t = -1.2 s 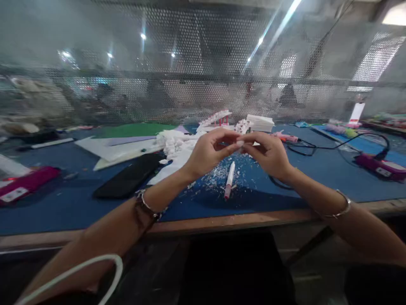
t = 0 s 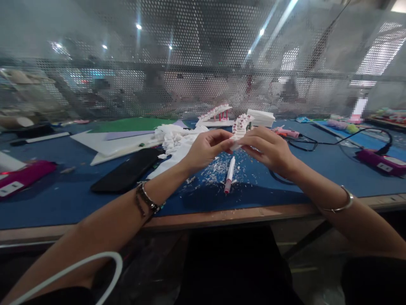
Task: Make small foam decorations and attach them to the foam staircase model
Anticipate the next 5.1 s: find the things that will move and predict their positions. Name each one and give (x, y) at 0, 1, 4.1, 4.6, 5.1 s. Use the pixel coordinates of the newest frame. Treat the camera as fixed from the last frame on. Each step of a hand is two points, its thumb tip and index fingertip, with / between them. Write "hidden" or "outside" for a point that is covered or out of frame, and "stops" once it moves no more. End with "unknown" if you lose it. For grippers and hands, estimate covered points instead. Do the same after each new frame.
small white foam flower: (235, 145) (239, 147) (241, 151) (235, 154) (232, 157)
left hand: (236, 142)/(236, 143) (242, 148)/(246, 147) (240, 151)/(243, 146) (238, 159)/(238, 149) (233, 159)/(233, 154)
right hand: (245, 149)/(236, 145) (243, 149)/(246, 145) unknown

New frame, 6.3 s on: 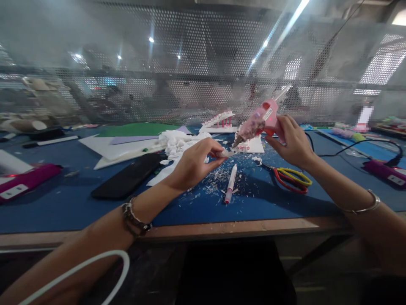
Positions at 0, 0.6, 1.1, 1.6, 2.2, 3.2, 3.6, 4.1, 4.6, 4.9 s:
small white foam flower: (226, 154) (225, 153) (230, 158) (235, 163) (232, 159) (225, 152) (226, 156) (225, 155) (225, 152) (230, 154)
pink hot glue gun: (260, 119) (264, 122) (261, 125) (256, 127) (254, 129) (259, 127) (256, 129) (256, 129) (270, 122) (291, 141)
left hand: (225, 159)/(224, 155) (228, 155)/(228, 142) (231, 164)/(228, 155) (232, 166)/(235, 162) (233, 162)/(233, 159) (221, 156)/(223, 152) (223, 161)/(227, 158) (221, 159)/(225, 155) (222, 155)/(222, 151) (229, 157)/(228, 151)
right hand: (264, 138)/(270, 120) (266, 138)/(270, 126) (265, 138)/(267, 131) (263, 141)/(264, 134) (260, 143)/(262, 139) (264, 140)/(268, 131) (262, 143)/(266, 127) (263, 141)/(265, 126) (275, 134)/(280, 126) (292, 145)/(304, 146)

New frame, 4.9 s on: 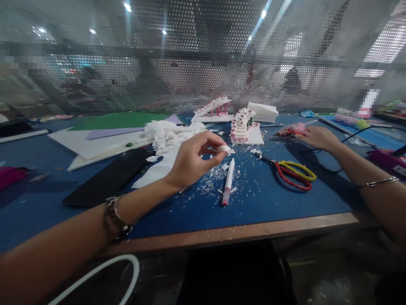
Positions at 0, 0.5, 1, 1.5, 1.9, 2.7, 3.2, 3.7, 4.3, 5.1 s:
small white foam flower: (226, 150) (231, 160) (233, 163) (234, 165) (237, 166) (239, 172) (238, 169) (237, 162) (236, 164) (241, 172)
pink hot glue gun: (294, 130) (295, 135) (298, 148) stops
left hand: (225, 153)/(224, 146) (234, 165)/(229, 158) (236, 167)/(230, 161) (238, 169)/(232, 163) (238, 170)/(236, 163) (240, 178)/(241, 172) (237, 172)/(232, 165) (235, 167)/(231, 159) (234, 168)/(234, 160) (237, 172)/(239, 167)
right hand: (294, 135)/(307, 136) (249, 163)/(251, 156) (247, 169)/(246, 167) (249, 168)/(246, 170) (247, 164)/(249, 166) (245, 169)/(248, 168) (256, 156)/(254, 158) (248, 168)/(246, 157) (251, 167)/(248, 164) (248, 167)/(249, 170)

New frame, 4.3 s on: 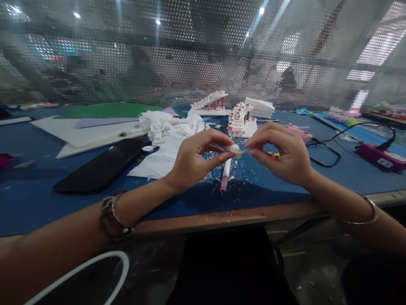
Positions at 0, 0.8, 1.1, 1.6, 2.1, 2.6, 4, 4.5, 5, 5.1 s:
small white foam flower: (235, 150) (239, 158) (239, 157) (238, 156) (238, 158) (237, 157) (236, 152) (238, 157) (237, 160) (237, 162)
left hand: (233, 154)/(232, 147) (236, 158)/(237, 154) (237, 155)/(244, 151) (241, 162)/(246, 152) (241, 164)/(245, 155) (240, 164)/(243, 153) (235, 157)/(232, 134) (237, 162)/(236, 142) (237, 165)/(232, 145) (237, 166)/(233, 149)
right hand: (249, 152)/(246, 149) (246, 154)/(246, 156) (244, 153)/(246, 156) (244, 155)/(246, 159) (245, 157)/(249, 160) (246, 155)/(258, 158) (250, 144)/(254, 153) (248, 147)/(244, 151) (238, 168)/(230, 154) (236, 169)/(229, 159)

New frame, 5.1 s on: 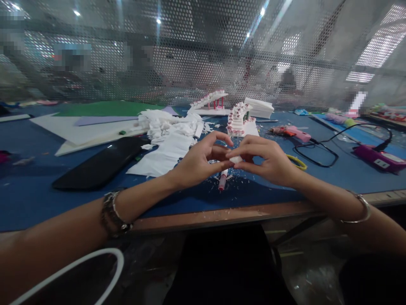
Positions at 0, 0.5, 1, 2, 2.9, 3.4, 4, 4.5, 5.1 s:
right hand: (234, 167)/(227, 158) (241, 162)/(227, 163) (245, 144)/(246, 155) (250, 138)/(252, 152) (245, 146)/(255, 158) (246, 146)/(247, 158) (235, 172)/(227, 165) (242, 168)/(226, 166) (238, 176)/(227, 158)

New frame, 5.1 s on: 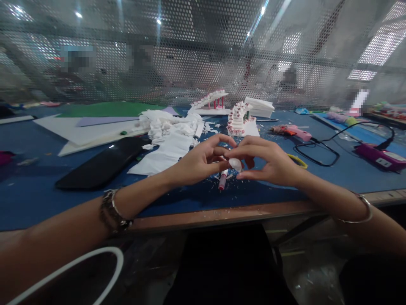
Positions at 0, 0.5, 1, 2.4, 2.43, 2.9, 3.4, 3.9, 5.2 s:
small white foam flower: (235, 164) (237, 157) (232, 154) (232, 156) (232, 156) (235, 157) (231, 153) (233, 150) (210, 117)
red and yellow handled scissors: (296, 161) (296, 161) (296, 161) (296, 161) (296, 161) (296, 161) (296, 161) (284, 166) (258, 140)
left hand: (234, 165)/(234, 149) (238, 171)/(230, 156) (237, 159)/(229, 160) (235, 158)/(226, 167) (234, 157)/(225, 167) (232, 154)/(226, 167) (234, 154)/(231, 150) (229, 150)/(228, 148) (204, 119)/(206, 123)
right hand: (237, 175)/(226, 157) (237, 163)/(230, 157) (238, 166)/(226, 148) (232, 161)/(233, 156) (232, 161)/(233, 157) (233, 163)/(230, 157) (239, 154)/(233, 154) (263, 152)/(270, 158) (245, 152)/(258, 139)

